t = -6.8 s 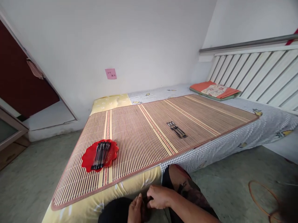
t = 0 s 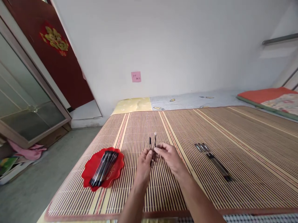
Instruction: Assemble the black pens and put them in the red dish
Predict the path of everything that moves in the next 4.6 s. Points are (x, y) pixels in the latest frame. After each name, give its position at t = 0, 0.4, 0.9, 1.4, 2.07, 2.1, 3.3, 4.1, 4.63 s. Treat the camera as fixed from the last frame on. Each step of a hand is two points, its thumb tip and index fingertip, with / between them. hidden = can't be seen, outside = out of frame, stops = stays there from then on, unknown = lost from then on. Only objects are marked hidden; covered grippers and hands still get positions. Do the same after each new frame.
black pen barrel: (151, 151) (145, 151) (153, 155) (155, 157) (160, 159) (161, 158) (161, 164) (163, 165) (164, 166)
pen refill with silver tip: (155, 145) (153, 149) (162, 152) (176, 138) (173, 143) (172, 143) hidden hidden hidden
left hand: (154, 149)/(155, 151) (153, 153)/(152, 156) (153, 153)/(159, 158) (156, 155)/(161, 160) (161, 159)/(165, 164) (161, 159)/(165, 164) (163, 159)/(166, 165) (165, 160)/(168, 165) (166, 160)/(171, 168)
right hand: (154, 148)/(155, 149) (160, 139)/(157, 140) (168, 137)/(165, 137) (188, 130)/(185, 130) (176, 137)/(170, 135) (174, 139)/(168, 137) (167, 143)/(163, 142) (167, 142)/(164, 144) (166, 144)/(164, 146)

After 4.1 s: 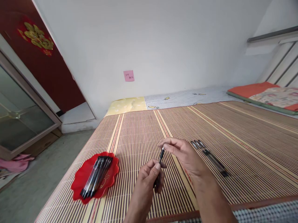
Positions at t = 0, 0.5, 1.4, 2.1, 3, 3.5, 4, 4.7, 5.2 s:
black pen barrel: (159, 168) (160, 169) (161, 168) (160, 166) (156, 160) (162, 163) (164, 164) (161, 161) (153, 157)
black pen cap: hidden hidden hidden hidden (187, 145) (177, 135) (176, 136) (164, 144) (153, 142)
left hand: (161, 162)/(165, 167) (162, 163)/(168, 171) (161, 166)/(165, 171) (163, 166)/(162, 172) (159, 162)/(158, 167) (166, 167)/(162, 172) (167, 169)/(164, 173) (162, 165)/(165, 168) (153, 163)/(153, 165)
right hand: (162, 143)/(159, 145) (161, 145)/(160, 147) (157, 148)/(157, 152) (158, 144)/(155, 149) (187, 148)/(187, 146) (177, 136)/(175, 135) (176, 137)/(175, 135) (164, 147)/(162, 146) (159, 151)/(156, 149)

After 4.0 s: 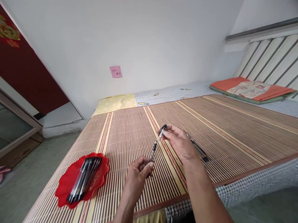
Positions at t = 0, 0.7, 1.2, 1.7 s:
black pen barrel: (152, 159) (149, 156) (141, 153) (76, 178)
black pen cap: (162, 131) (150, 140) (141, 139) (80, 164)
left hand: (154, 162)/(153, 167) (150, 160)/(153, 162) (141, 159)/(141, 160) (72, 183)/(75, 182)
right hand: (162, 132)/(161, 130) (151, 142)/(149, 142) (146, 146)/(144, 145) (149, 145)/(148, 144)

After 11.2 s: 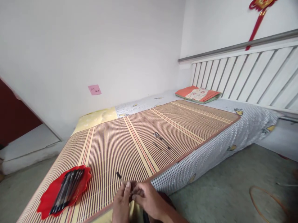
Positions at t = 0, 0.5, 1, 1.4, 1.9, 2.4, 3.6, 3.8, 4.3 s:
black pen barrel: (123, 184) (123, 190) (126, 184) (122, 218) outside outside outside outside outside
pen refill with silver tip: (158, 147) (157, 146) (136, 170) (129, 209) outside (141, 204) hidden hidden hidden
left hand: (130, 182)/(133, 182) (129, 194)/(130, 197) (135, 187)/(136, 185) (135, 222)/outside outside outside outside outside outside
right hand: (133, 195)/(134, 196) (162, 147)/(160, 149) (138, 174)/(139, 176) (136, 187)/(132, 185) (140, 190)/(137, 190) (154, 173)/(150, 170) (129, 197)/(119, 201) (123, 210)/(117, 211) (126, 208)/(123, 208)

